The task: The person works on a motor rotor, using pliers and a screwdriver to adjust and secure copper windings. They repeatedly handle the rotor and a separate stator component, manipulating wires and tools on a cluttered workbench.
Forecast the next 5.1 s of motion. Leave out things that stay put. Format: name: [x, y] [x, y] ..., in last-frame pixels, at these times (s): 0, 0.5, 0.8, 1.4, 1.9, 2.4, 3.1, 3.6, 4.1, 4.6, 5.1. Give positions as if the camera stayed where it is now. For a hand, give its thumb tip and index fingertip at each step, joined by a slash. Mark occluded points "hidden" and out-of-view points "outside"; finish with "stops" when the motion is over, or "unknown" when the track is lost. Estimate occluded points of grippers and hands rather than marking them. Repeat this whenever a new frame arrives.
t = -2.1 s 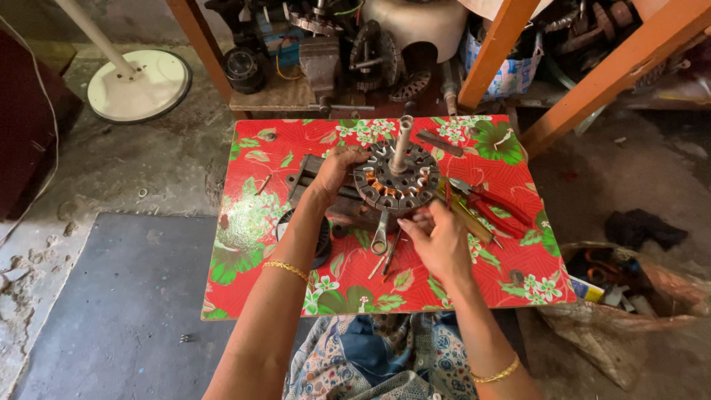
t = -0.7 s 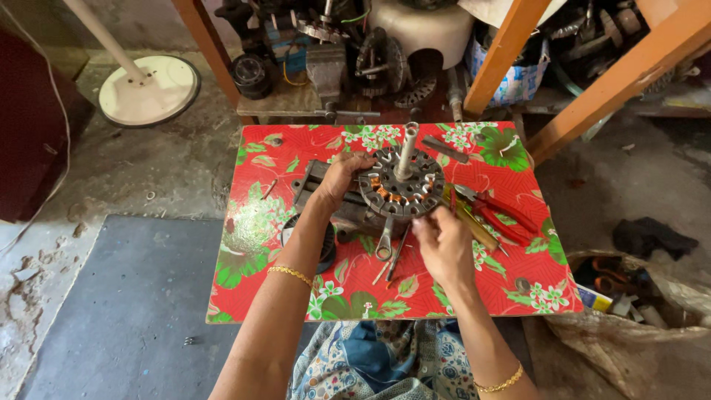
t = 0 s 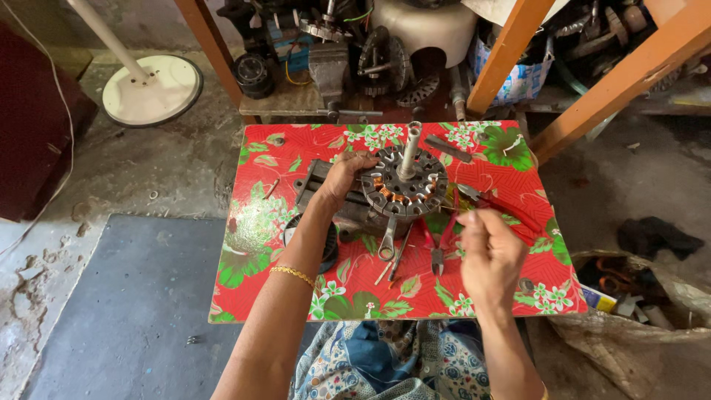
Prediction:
thin copper wire strand: [453, 213] [438, 217] [430, 218] [445, 198] [431, 203] [399, 243] [381, 234] [399, 234] [412, 235] [451, 195] [467, 207]
right hand: [471, 216]/[458, 220] [432, 226]/[455, 208] [432, 221]/[425, 233] [465, 196]/[453, 203] [437, 205]/[452, 201] [397, 248]/[402, 261] [384, 241]/[386, 249] [493, 209]/[506, 216] [410, 238]/[413, 251] [464, 195]/[458, 207] [422, 227]/[442, 212]

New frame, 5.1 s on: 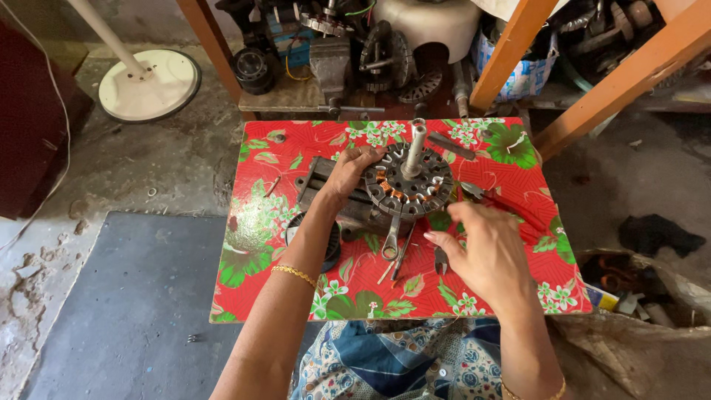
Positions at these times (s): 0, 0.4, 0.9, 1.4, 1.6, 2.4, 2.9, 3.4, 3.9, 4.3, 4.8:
thin copper wire strand: [478, 208] [489, 217] [502, 227] [446, 224] [424, 222] [387, 238] [486, 203] [428, 218] [392, 234] [497, 222] [424, 223]
right hand: [432, 228]/[453, 212] [418, 263]/[419, 266] [512, 226]/[516, 223] [431, 220]/[445, 209] [430, 231]/[436, 237] [385, 245]/[391, 253] [509, 199]/[511, 200] [432, 222]/[440, 217] [395, 245]/[396, 253] [508, 227]/[511, 223] [427, 231]/[432, 242]

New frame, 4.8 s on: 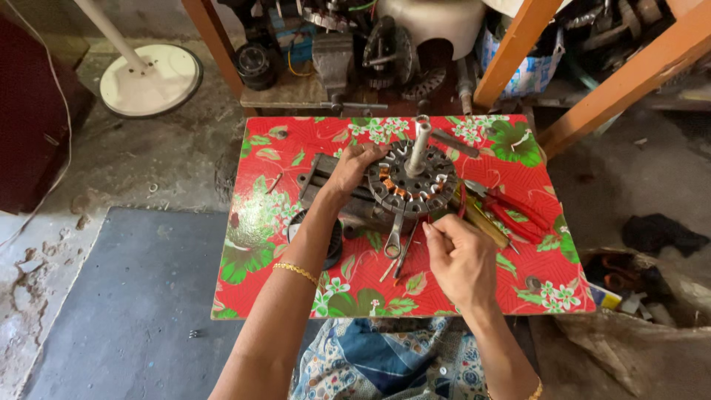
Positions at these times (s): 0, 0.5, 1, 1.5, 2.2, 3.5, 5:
dark spool of copper wire: [319, 239] [319, 239] [319, 239] [319, 239] [319, 239] [319, 239] [375, 230]
round motor stator with shaft: [412, 177] [411, 176] [417, 180] [423, 176] [425, 173] [421, 176] [430, 170]
thin copper wire strand: [424, 220] [402, 240] [376, 264] [410, 263] [479, 191] [521, 228] hidden
left hand: [378, 151]/[390, 154] [377, 150]/[389, 152] [387, 157]/[383, 171] [380, 178]/[367, 199] [370, 136]/[368, 154] [386, 195]/[371, 176] [359, 251]/[344, 182]
right hand: [428, 228]/[433, 239] [411, 224]/[417, 237] [372, 273]/[385, 286] [419, 275]/[427, 283] [491, 197]/[493, 205] [541, 236]/[547, 233] [391, 306]/[422, 203]

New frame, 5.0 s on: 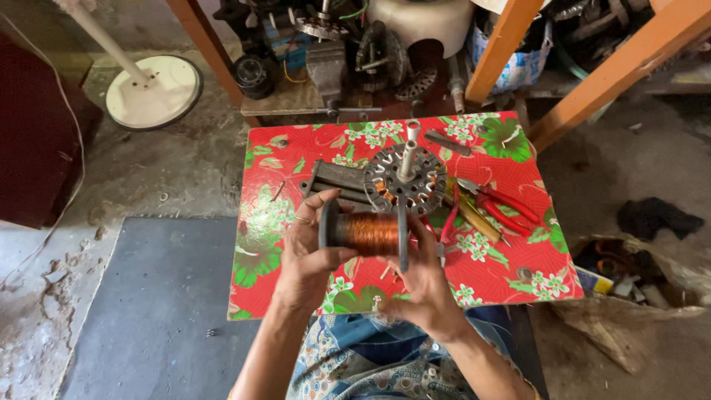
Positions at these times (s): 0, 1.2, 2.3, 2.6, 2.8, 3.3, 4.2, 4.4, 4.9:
dark spool of copper wire: [364, 234] [377, 248] [361, 240] [379, 315] [357, 228] [340, 260] [345, 266] stops
thin copper wire strand: hidden hidden hidden [390, 245] [384, 257] [385, 255] [397, 227] [398, 225] [420, 243]
left hand: [348, 255]/[334, 193] [365, 279]/[363, 220] [342, 265]/[323, 202] [348, 324]/[372, 253] [349, 253]/[318, 200] [366, 273]/[333, 221] [370, 161]/[379, 163] [373, 163]/[382, 164] [368, 159]/[380, 159]
right hand: [376, 303]/[404, 209] [417, 294]/[413, 288] [388, 291]/[383, 284] [408, 264]/[400, 251] [388, 277]/[382, 272] [395, 282]/[386, 275] [403, 229]/[412, 231] [400, 227]/[405, 229] [424, 248]/[426, 256]

